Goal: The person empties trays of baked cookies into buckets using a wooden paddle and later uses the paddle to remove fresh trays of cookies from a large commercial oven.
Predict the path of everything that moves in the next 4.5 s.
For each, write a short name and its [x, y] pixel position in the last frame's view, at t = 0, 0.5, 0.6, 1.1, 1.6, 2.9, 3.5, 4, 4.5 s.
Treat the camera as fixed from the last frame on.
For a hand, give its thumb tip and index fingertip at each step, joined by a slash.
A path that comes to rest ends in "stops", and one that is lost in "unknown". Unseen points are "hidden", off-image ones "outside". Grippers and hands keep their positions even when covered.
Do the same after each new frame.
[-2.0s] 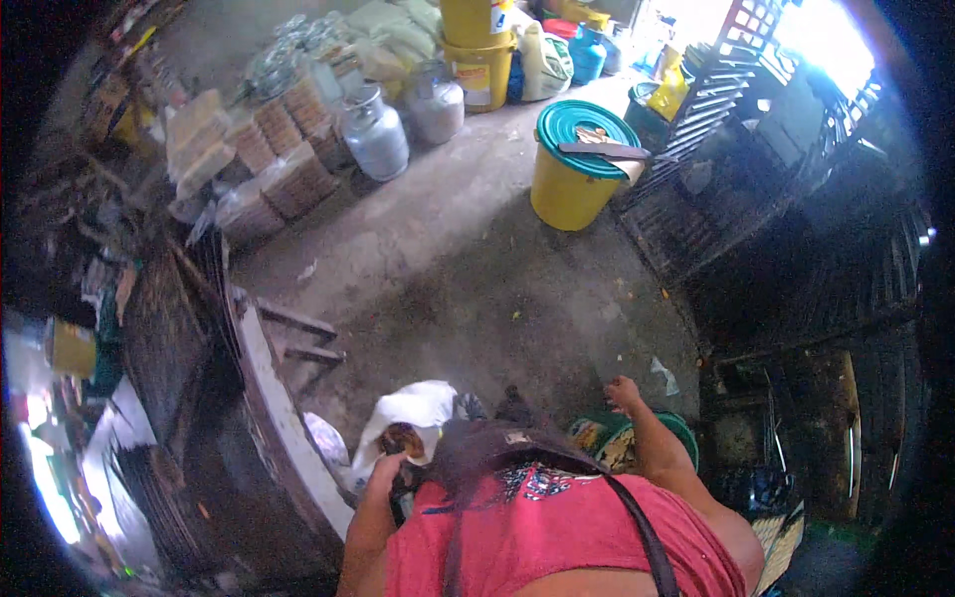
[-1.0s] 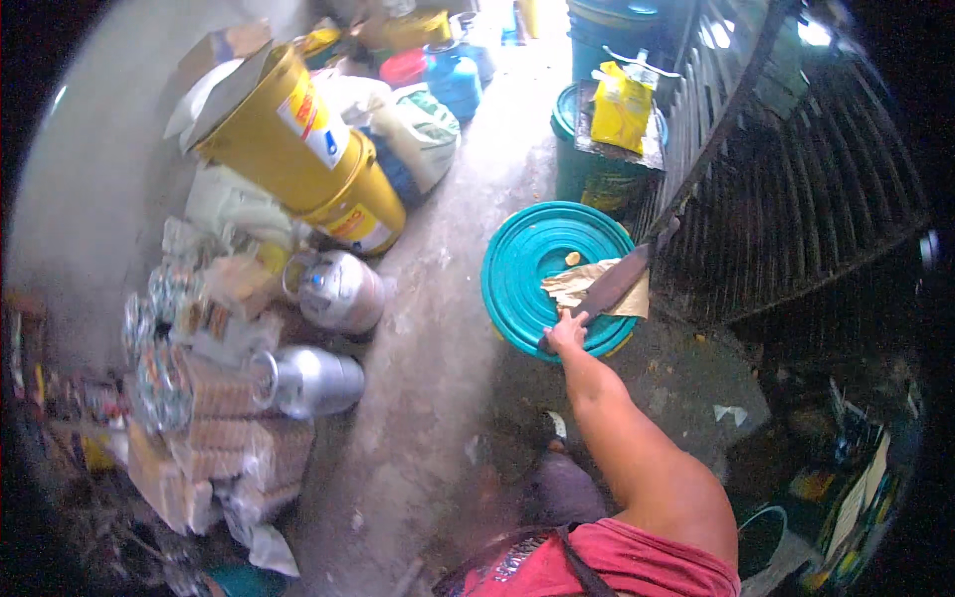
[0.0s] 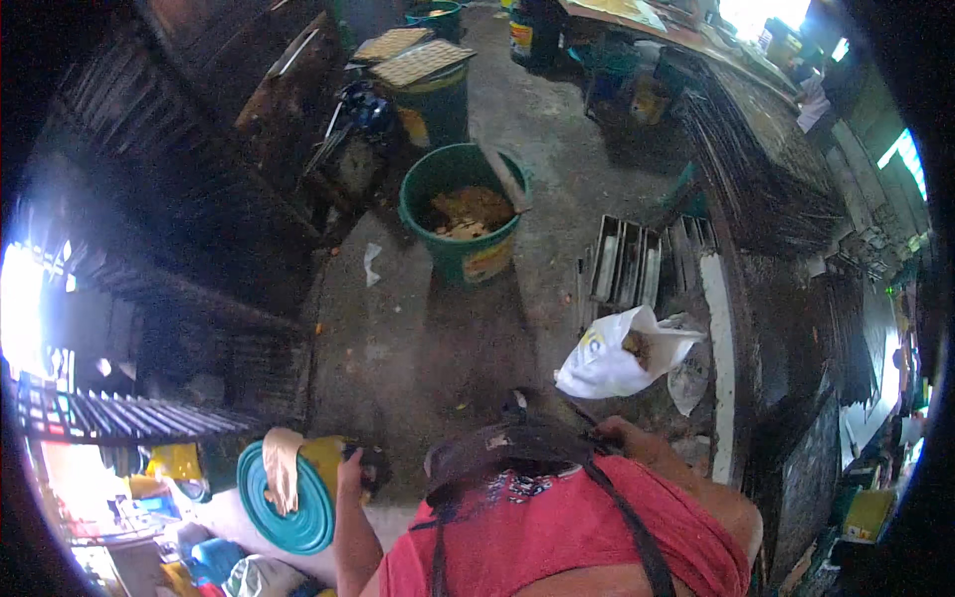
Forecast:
long wooden paddle: [585, 418] [582, 242] [580, 219] [617, 179] [529, 81] outside outside stops
dark cloth pot holder: [370, 470] [441, 374] [438, 350] [486, 192] [514, 204] [448, 42] [456, 23] [471, 18] [474, 15]
left hand: [359, 455]/[359, 455] [444, 364]/[436, 371] [447, 334]/[437, 340] [477, 185]/[466, 197] [523, 198]/[522, 206] [446, 36]/[443, 44] [445, 22]/[449, 26] [464, 16]/[467, 23] [466, 14]/[470, 19]
right hand: [596, 442]/[601, 441] [602, 291]/[603, 293] [603, 263]/[606, 264] [627, 198]/[629, 202] [558, 90]/[555, 91] outside outside stops

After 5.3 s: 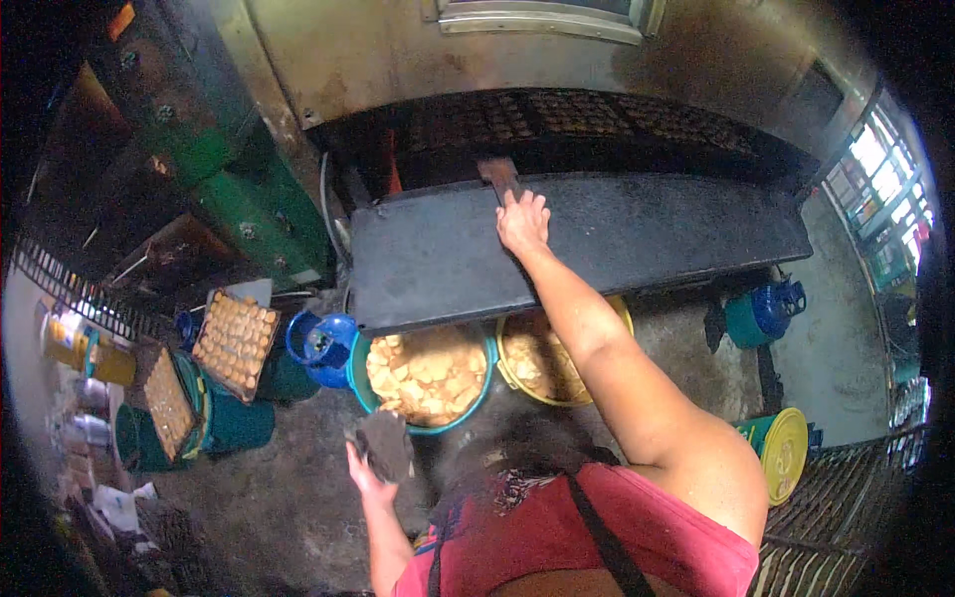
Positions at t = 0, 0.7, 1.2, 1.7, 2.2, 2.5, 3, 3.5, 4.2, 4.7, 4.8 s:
long wooden paddle: [500, 175] [592, 270] [636, 306] [679, 299] [679, 297] [669, 276] [608, 199] [655, 277] [676, 298] [694, 403] [696, 401]
dark cloth pot holder: [385, 445] [498, 341] [486, 350] [553, 424] [536, 394] [563, 379] [481, 197] [454, 149] [663, 404] [693, 415] [699, 422]
metal baking tray of round cookies: [475, 122] [500, 207] [525, 254] [584, 258] [598, 281] [596, 271] [501, 161] hidden hidden hidden hidden
left hand: [348, 443]/[378, 422] [465, 322]/[483, 318] [479, 340]/[473, 338] [534, 418]/[545, 408] [525, 385]/[521, 376] [569, 370]/[558, 361] [483, 185]/[483, 184] [462, 138]/[463, 140] [657, 401]/[653, 392] [683, 403]/[685, 397] [683, 415]/[685, 408]
right hand: [506, 210]/[517, 196] [636, 336]/[635, 310] [701, 366]/[698, 336] [730, 335]/[724, 306] [728, 335]/[722, 305] [720, 316]/[714, 286] [668, 244]/[663, 219] [735, 354]/[733, 325] [739, 315]/[721, 286] [816, 191]/[816, 181] [842, 151]/[845, 148]

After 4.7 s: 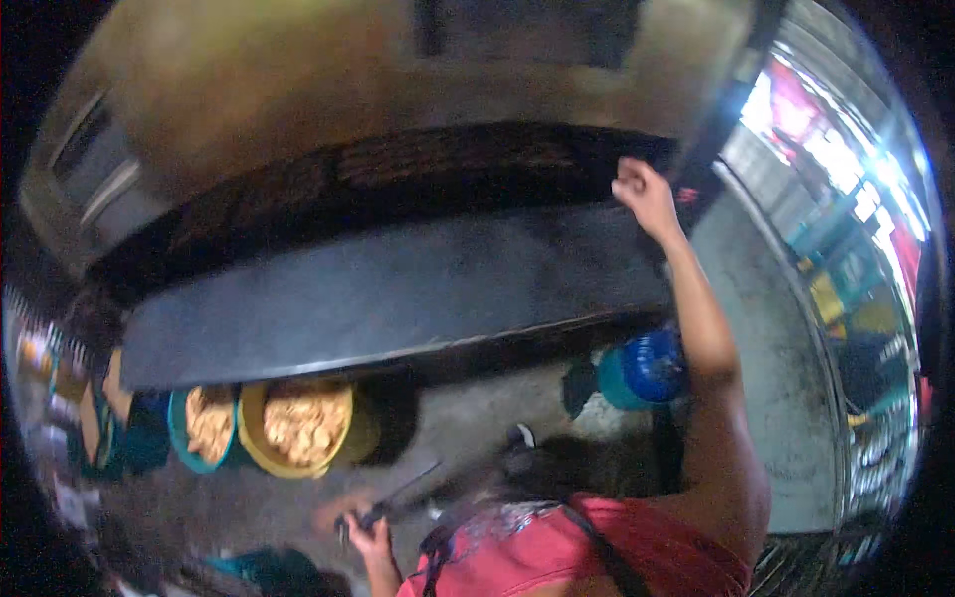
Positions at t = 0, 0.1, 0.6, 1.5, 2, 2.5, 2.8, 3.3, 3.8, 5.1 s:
long wooden paddle: [366, 510] [403, 505] [456, 570] [509, 574] [553, 568] [535, 543] [532, 553] [536, 559] [542, 565] [507, 549]
dark cloth pot holder: [358, 524] [400, 530] [473, 557] [522, 553] [561, 546] [548, 525] [544, 540] [547, 541] [550, 549] [529, 548]
left hand: [339, 508]/[349, 502] [364, 519]/[375, 510] [455, 563]/[461, 546] [507, 561]/[510, 547] [547, 558]/[545, 546] [538, 541]/[536, 529] [528, 550]/[529, 538] [533, 551]/[535, 537] [534, 558]/[536, 543] [511, 559]/[515, 548]
right hand: [610, 186]/[617, 167] [697, 99]/[708, 95] [734, 63]/[734, 60] [722, 52]/[717, 49] unknown

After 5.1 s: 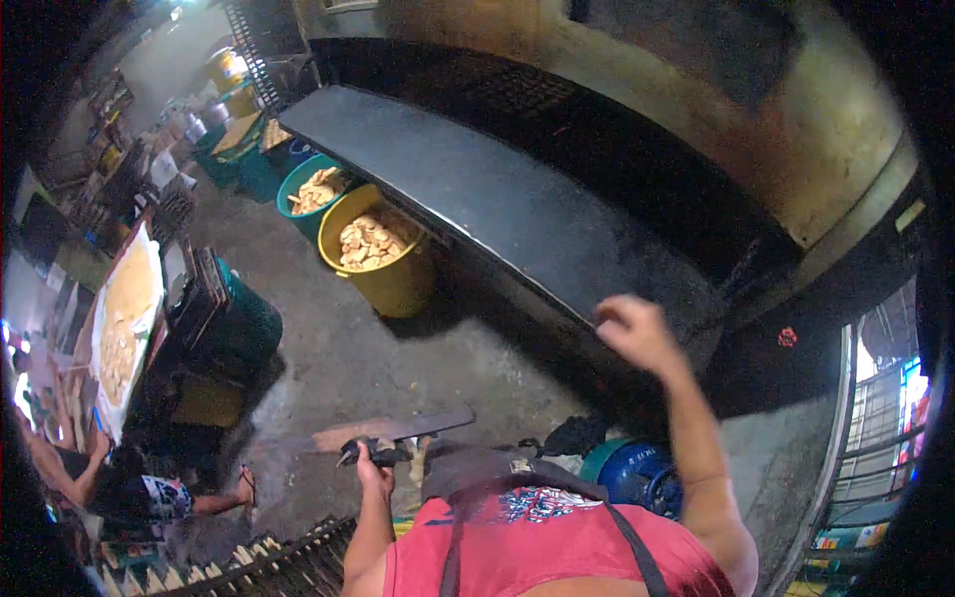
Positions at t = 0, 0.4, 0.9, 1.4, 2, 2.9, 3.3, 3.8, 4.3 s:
long wooden paddle: [366, 434] [308, 340] [353, 142] [399, 92] [369, 148] [367, 222] [365, 281] [343, 398] [339, 389]
dark cloth pot holder: [376, 454] [317, 370] [275, 308] [247, 267] [273, 254] [364, 266] [357, 297] [361, 406] [358, 396]
left hand: [357, 442]/[371, 442] [305, 354]/[318, 356] [268, 298]/[277, 304] [245, 257]/[254, 265] [276, 245]/[282, 251] [364, 249]/[380, 261] [351, 278]/[362, 289] [342, 392]/[358, 392] [345, 386]/[359, 385]
right hand: [609, 328]/[605, 309] [384, 385]/[364, 347] [392, 208]/[394, 173] [404, 135]/[416, 110] [357, 219]/[372, 182] [385, 314]/[387, 272] [803, 249]/[821, 247] [906, 275]/[914, 275] [913, 245]/[917, 248]

